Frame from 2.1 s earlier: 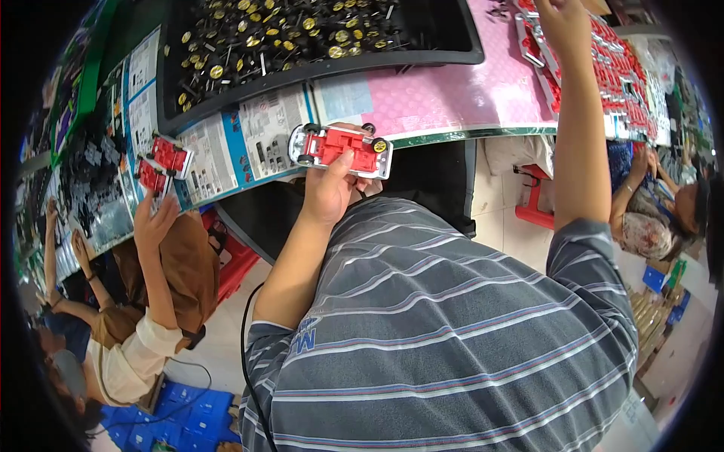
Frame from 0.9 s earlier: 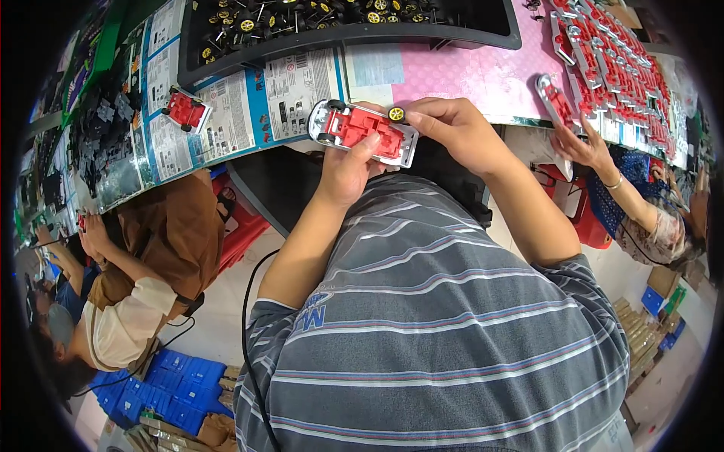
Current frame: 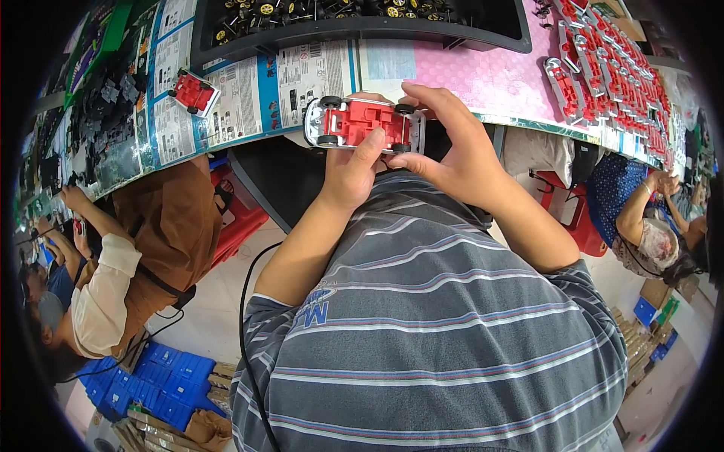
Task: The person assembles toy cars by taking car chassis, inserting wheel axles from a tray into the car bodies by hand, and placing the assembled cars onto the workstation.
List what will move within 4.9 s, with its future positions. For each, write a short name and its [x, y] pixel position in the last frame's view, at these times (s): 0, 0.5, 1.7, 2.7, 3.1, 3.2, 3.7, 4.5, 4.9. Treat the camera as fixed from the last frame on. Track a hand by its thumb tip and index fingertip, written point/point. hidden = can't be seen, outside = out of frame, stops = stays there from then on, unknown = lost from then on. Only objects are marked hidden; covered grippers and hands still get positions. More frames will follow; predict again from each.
red and white toy car chassis: [364, 124] [350, 125] [169, 119] [164, 126] [165, 128] [164, 129] [155, 128] hidden hidden
red and white toy car chassis: [565, 90] [565, 90] [564, 91] [565, 88] [567, 86] [566, 88] [509, 76] [325, 119] [348, 98]
axle with black and yellow wheels: [403, 128] [384, 128] hidden [171, 143] [170, 139] [169, 139] [159, 137] hidden hidden
left hand: [379, 131]/[379, 98] [368, 137]/[364, 94] [169, 109]/[166, 122] [186, 130]/[165, 140] [191, 126]/[161, 139] [191, 129]/[159, 142] [316, 133]/[300, 96] [331, 121]/[333, 93] [361, 113]/[353, 80]
right hand: [401, 165]/[407, 89] [397, 174]/[395, 102] [562, 104]/[580, 91] [565, 106]/[583, 90] [564, 105]/[582, 89] [564, 105]/[584, 92] [502, 115]/[526, 77] outside [395, 138]/[401, 85]

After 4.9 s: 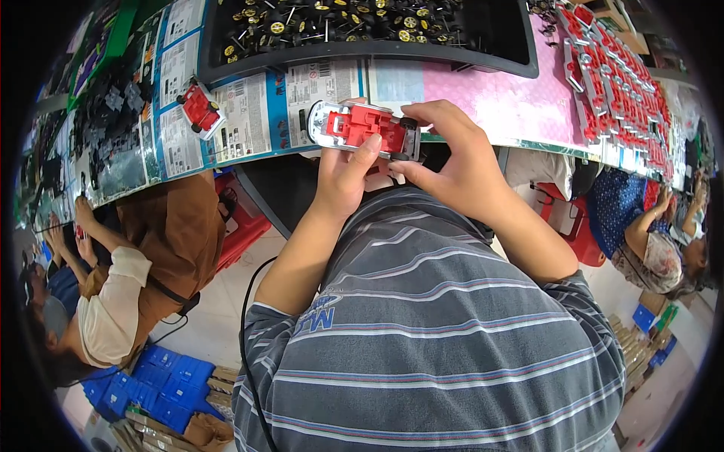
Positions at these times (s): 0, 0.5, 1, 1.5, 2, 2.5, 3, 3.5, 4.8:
red and white toy car chassis: [363, 130] [358, 140] [372, 141] [386, 141] [382, 152] [376, 148] [358, 141] [373, 144] [190, 122]
axle with black and yellow wheels: [405, 138] [395, 146] [400, 138] [368, 139] [359, 138] [348, 133] [328, 124] [343, 125] [169, 121]
axle with black and yellow wheels: hidden hidden hidden hidden hidden hidden [572, 64] [581, 52] [206, 121]
left hand: [372, 140]/[364, 104] [372, 152]/[359, 112] [388, 157]/[375, 117] [406, 171]/[410, 153] [397, 164]/[390, 125] [396, 156]/[385, 123] [371, 144]/[362, 113] [381, 142]/[374, 114] [181, 115]/[184, 117]
right hand: [405, 165]/[413, 113] [401, 173]/[398, 122] [401, 165]/[405, 111] [373, 163]/[374, 112] [410, 166]/[413, 131] [409, 166]/[414, 150] [556, 61]/[560, 53] [570, 57]/[573, 52] [585, 123]/[600, 116]

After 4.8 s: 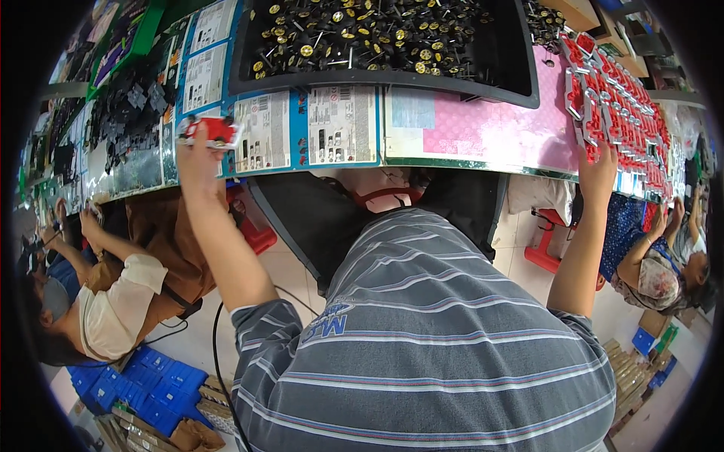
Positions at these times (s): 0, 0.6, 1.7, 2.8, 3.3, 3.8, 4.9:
red and white toy car chassis: [209, 132] [192, 134] stops
red and white toy car chassis: [592, 138] [583, 144] [356, 163] [378, 157] [405, 158] [404, 170] [413, 158]
axle with black and yellow wheels: [190, 129] [191, 114] stops
axle with black and yellow wheels: [225, 132] [195, 148] stops
axle with black and yellow wheels: hidden hidden hidden [413, 173] [399, 155] [388, 154] [391, 141]
left hand: [201, 124]/[204, 126] [242, 136]/[240, 130] [350, 161]/[372, 141] [387, 170]/[385, 135] [417, 188]/[417, 165] [415, 185]/[417, 161] [415, 165]/[419, 146]
right hand: [582, 146]/[596, 138] [589, 148]/[597, 147] [459, 24]/[480, 23] [409, 197]/[415, 152] [395, 176]/[407, 131] [448, 182]/[461, 172] [449, 199]/[462, 179]

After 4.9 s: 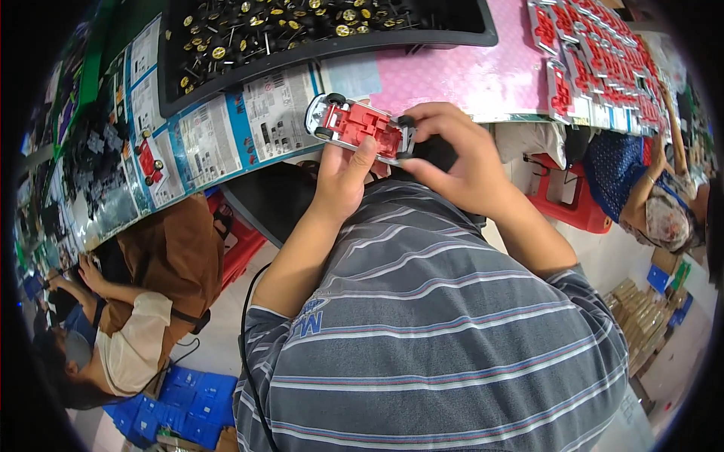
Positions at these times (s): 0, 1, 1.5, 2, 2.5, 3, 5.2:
red and white toy car chassis: [360, 129] [184, 136] [179, 132] [169, 143] stops
red and white toy car chassis: [559, 90] [562, 90] [561, 98] [335, 145] [309, 161] [333, 125] [352, 150]
axle with black and yellow wheels: [329, 116] [159, 131] [161, 127] stops
axle with black and yellow wheels: [405, 138] [198, 139] [187, 147] [173, 157] stops
axle with black and yellow wheels: hidden hidden hidden hidden outside [349, 106] [326, 155]
left hand: [367, 136]/[373, 113] [170, 136]/[181, 131] [169, 138]/[160, 148] [341, 140]/[361, 104] [314, 147]/[332, 123] [348, 146]/[364, 100] [386, 174]/[385, 145]
right hand: [414, 167]/[424, 142] [568, 106]/[582, 101] [567, 109]/[571, 108] [445, 105]/[446, 78] outside [384, 137]/[379, 114] [355, 177]/[347, 116]

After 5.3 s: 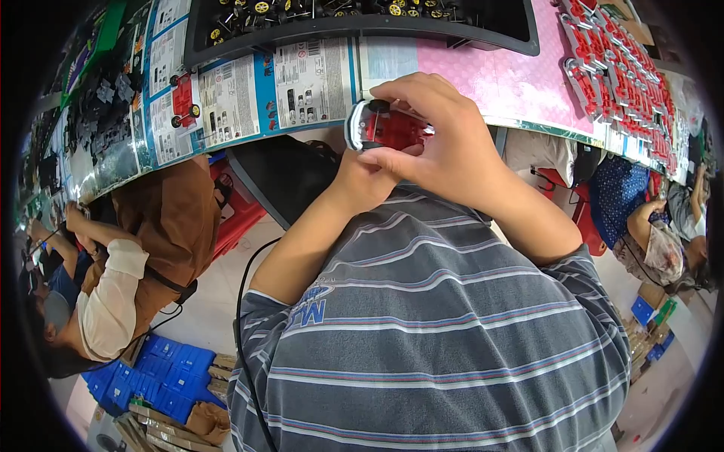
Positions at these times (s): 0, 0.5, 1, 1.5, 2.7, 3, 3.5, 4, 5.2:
red and white toy car chassis: [390, 128] [395, 125] [415, 130] [455, 107] [150, 135] [164, 116] [145, 119] [145, 119] hidden
red and white toy car chassis: [581, 86] [581, 86] [581, 86] [581, 86] [581, 88] [582, 87] [571, 82] [372, 123] [361, 128]
axle with black and yellow wheels: [374, 125] [359, 114] [380, 119] [419, 91] [135, 128] [156, 101] [147, 94] [147, 94] hidden
axle with black and yellow wheels: hidden hidden outside [516, 114] [159, 145] [169, 129] [146, 136] [146, 136] hidden
axle with black and yellow wheels: hidden hidden hidden hidden hidden hidden hidden outside [405, 127]
left hand: [414, 160]/[417, 132] [385, 142]/[389, 112] [395, 136]/[397, 113] [426, 115]/[430, 87] [140, 132]/[143, 128] [154, 109]/[156, 111] [363, 130]/[362, 102] [391, 138]/[385, 96] [390, 145]/[374, 96]
right hand: [381, 156]/[384, 95] [527, 80]/[527, 82] outside [484, 135]/[505, 103] [584, 119]/[598, 105] [582, 108]/[596, 106] [572, 113]/[584, 104] outside [410, 164]/[417, 118]

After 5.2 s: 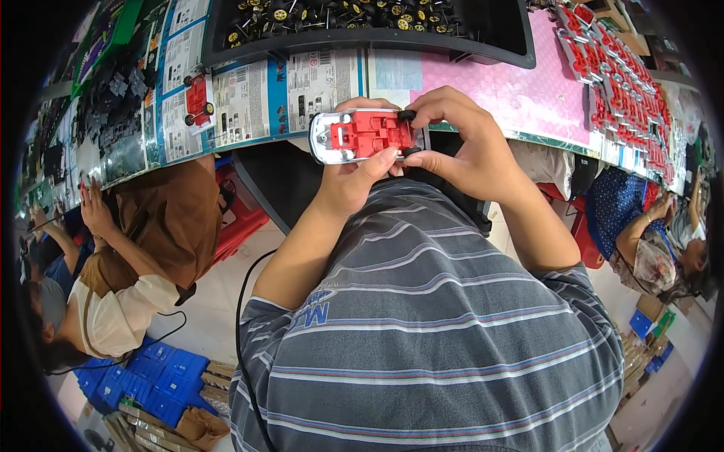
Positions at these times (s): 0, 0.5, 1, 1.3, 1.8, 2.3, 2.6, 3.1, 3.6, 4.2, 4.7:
red and white toy car chassis: [366, 134] [366, 137] [380, 139] [382, 129] [415, 121] [427, 108] [415, 108] [398, 123] [373, 124] [155, 145] [162, 126]
axle with black and yellow wheels: [408, 133] [423, 122] [364, 137] [337, 133] [351, 129] [364, 115] [362, 113] [358, 124] [335, 123] [213, 109] [160, 111]
axle with black and yellow wheels: hidden hidden hidden hidden [528, 11] [562, 28] [444, 134] [423, 136] [402, 137] [235, 131] [165, 140]
left hand: [394, 150]/[380, 104] [391, 145]/[380, 106] [411, 163]/[409, 130] [385, 149]/[385, 118] [398, 144]/[391, 112] [409, 132]/[407, 106] [407, 131]/[406, 102] [404, 148]/[400, 112] [373, 144]/[374, 113] [143, 147]/[147, 143] [146, 129]/[144, 130]
right hand: [412, 168]/[420, 125] [415, 158]/[429, 109] [370, 174]/[373, 98] [493, 113]/[494, 107] [521, 10]/[528, 8] [553, 40]/[557, 41] [449, 157]/[465, 118] [422, 164]/[432, 118] [428, 160]/[434, 107] [513, 111]/[518, 98] [578, 125]/[595, 113]

